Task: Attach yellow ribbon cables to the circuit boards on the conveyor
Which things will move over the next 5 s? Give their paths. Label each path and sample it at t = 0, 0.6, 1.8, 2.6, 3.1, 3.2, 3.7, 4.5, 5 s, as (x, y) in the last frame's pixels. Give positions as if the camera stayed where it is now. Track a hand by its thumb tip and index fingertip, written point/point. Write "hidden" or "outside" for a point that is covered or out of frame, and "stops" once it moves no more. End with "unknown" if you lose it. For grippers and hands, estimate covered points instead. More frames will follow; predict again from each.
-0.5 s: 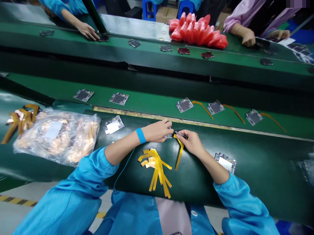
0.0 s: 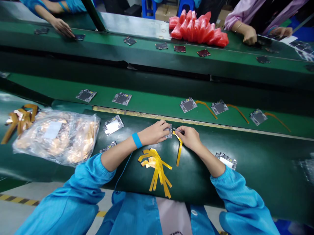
small circuit board: (167, 131) (167, 131) (168, 130) (167, 131) (169, 101) stops
small circuit board: (122, 99) (122, 99) (122, 99) (122, 99) (122, 99) (127, 100) (147, 104) (167, 126) (168, 137)
yellow ribbon cable: (180, 148) (180, 148) (184, 149) (183, 145) (187, 105) stops
small dark pry tool: (177, 130) (176, 130) hidden (188, 121) (181, 140) (175, 148) (149, 158) (138, 159) (186, 136)
left hand: (167, 138)/(167, 136) (166, 138)/(166, 135) (168, 137)/(173, 134) (162, 136)/(167, 129) (157, 105)/(161, 96) (150, 105)/(155, 98) (145, 108)/(153, 98) (162, 129)/(168, 120) (167, 136)/(168, 133)
right hand: (176, 132)/(175, 133) (176, 132)/(175, 133) (173, 129)/(174, 132) (190, 119)/(189, 125) (176, 142)/(177, 144) (171, 148)/(170, 149) (151, 160)/(151, 157) (141, 158)/(140, 157) (181, 140)/(183, 143)

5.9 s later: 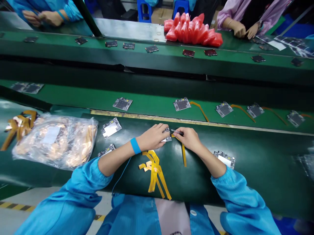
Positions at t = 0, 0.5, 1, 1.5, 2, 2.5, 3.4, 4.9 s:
small circuit board: (166, 135) (167, 134) (166, 134) (166, 133) (165, 132) (166, 135) (178, 103) (178, 103)
small circuit board: (123, 104) (123, 104) (123, 104) (123, 104) (123, 104) (123, 104) (149, 108) (165, 135)
yellow ribbon cable: (184, 149) (183, 149) (183, 149) (183, 150) (182, 149) (183, 149) (200, 101) (200, 101)
small dark pry tool: (175, 131) (175, 131) hidden hidden hidden hidden (195, 123) (192, 133)
left hand: (165, 141)/(167, 137) (164, 141)/(166, 138) (165, 141)/(170, 137) (164, 142)/(172, 137) (164, 142)/(171, 138) (162, 140)/(170, 134) (145, 110)/(154, 104) (164, 142)/(171, 131)
right hand: (174, 134)/(174, 134) (174, 134)/(173, 134) (173, 133)/(172, 134) (173, 134)/(172, 134) (172, 134)/(173, 135) (176, 131)/(176, 133) (193, 124)/(191, 127) (183, 136)/(184, 138)

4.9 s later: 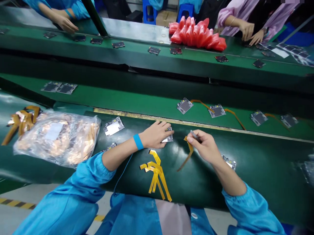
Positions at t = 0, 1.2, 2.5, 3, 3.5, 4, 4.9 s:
small circuit board: (167, 136) (169, 135) (170, 132) (168, 134) (187, 109) stops
small circuit board: (114, 127) (114, 127) (114, 127) (114, 127) (116, 126) (118, 125) (128, 125)
yellow ribbon cable: (189, 155) (184, 151) (186, 150) (184, 146) (207, 107) stops
small dark pry tool: (194, 135) (177, 132) hidden (192, 128) (194, 131) (150, 165) (152, 165)
left hand: (166, 143)/(173, 133) (166, 140)/(168, 137) (166, 140)/(173, 138) (163, 139)/(168, 133) (138, 114)/(139, 107) (115, 129)/(120, 119) (126, 130)/(130, 118)
right hand: (185, 138)/(186, 140) (177, 135)/(175, 136) (175, 134)/(176, 135) (195, 127)/(193, 132) (190, 132)/(191, 133) (150, 167)/(149, 164) (151, 166)/(151, 165)

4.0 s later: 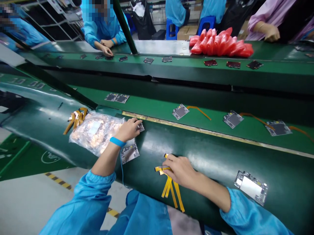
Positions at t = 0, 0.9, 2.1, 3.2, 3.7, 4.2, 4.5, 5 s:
small circuit board: (139, 127) (148, 127) (189, 142) stops
small dark pry tool: (164, 168) (167, 168) (202, 144) (197, 139) hidden hidden hidden hidden
left hand: (137, 130)/(141, 121) (146, 132)/(150, 121) (184, 148)/(191, 145) (184, 149)/(188, 145) (185, 148)/(190, 144) stops
right hand: (165, 170)/(164, 167) (166, 170)/(165, 169) (198, 145)/(197, 147) (196, 141)/(195, 143) (196, 142)/(194, 142) stops

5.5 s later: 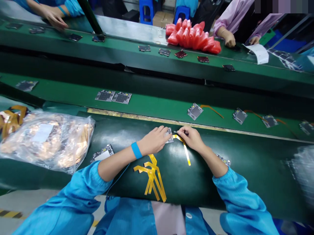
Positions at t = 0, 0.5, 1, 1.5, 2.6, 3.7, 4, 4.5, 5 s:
small circuit board: (168, 136) (171, 124) (212, 113) stops
small circuit board: (122, 97) (122, 97) (133, 99) (135, 101) (165, 136) stops
yellow ribbon cable: (186, 149) (187, 134) (230, 122) stops
yellow ribbon cable: hidden hidden hidden hidden (160, 183) (180, 152) stops
small dark pry tool: (178, 132) (196, 122) (197, 123) (174, 134) (147, 163) (172, 132) (171, 132) hidden hidden
left hand: (164, 142)/(170, 136) (163, 127)/(170, 121) (130, 103)/(138, 94) (130, 107)/(137, 96) (157, 141)/(163, 130) (160, 141)/(161, 138) (160, 141)/(161, 139) (161, 141)/(165, 138) (162, 140)/(167, 137)
right hand: (177, 131)/(179, 134) (199, 122)/(197, 128) (200, 123)/(197, 128) (174, 136)/(171, 137) (143, 167)/(144, 165) (169, 134)/(170, 137) (169, 134)/(169, 136) stops

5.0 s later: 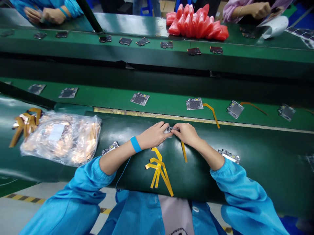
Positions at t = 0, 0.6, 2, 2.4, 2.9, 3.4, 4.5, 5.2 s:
small circuit board: (168, 131) (168, 129) (188, 104) stops
small circuit board: (140, 99) (140, 99) (158, 102) (157, 103) (160, 106) (167, 126) (170, 130) (171, 128)
yellow ribbon cable: (184, 148) (185, 147) (212, 99) stops
yellow ribbon cable: hidden hidden hidden hidden (162, 169) (166, 174) (189, 146) (186, 143)
small dark pry tool: hidden hidden (196, 126) (170, 144) hidden hidden (187, 129) (181, 125)
left hand: (166, 136)/(171, 133) (166, 136)/(171, 134) (149, 106)/(160, 99) (151, 108)/(159, 100) (154, 112)/(161, 100) (163, 130)/(171, 119) (169, 134)/(175, 130) (169, 133)/(171, 131)
right hand: (173, 131)/(172, 131) (172, 131)/(172, 132) (199, 123)/(196, 130) (167, 146)/(166, 145) (152, 152)/(155, 150) (155, 156)/(155, 154) (182, 131)/(181, 133) (180, 128)/(179, 129)

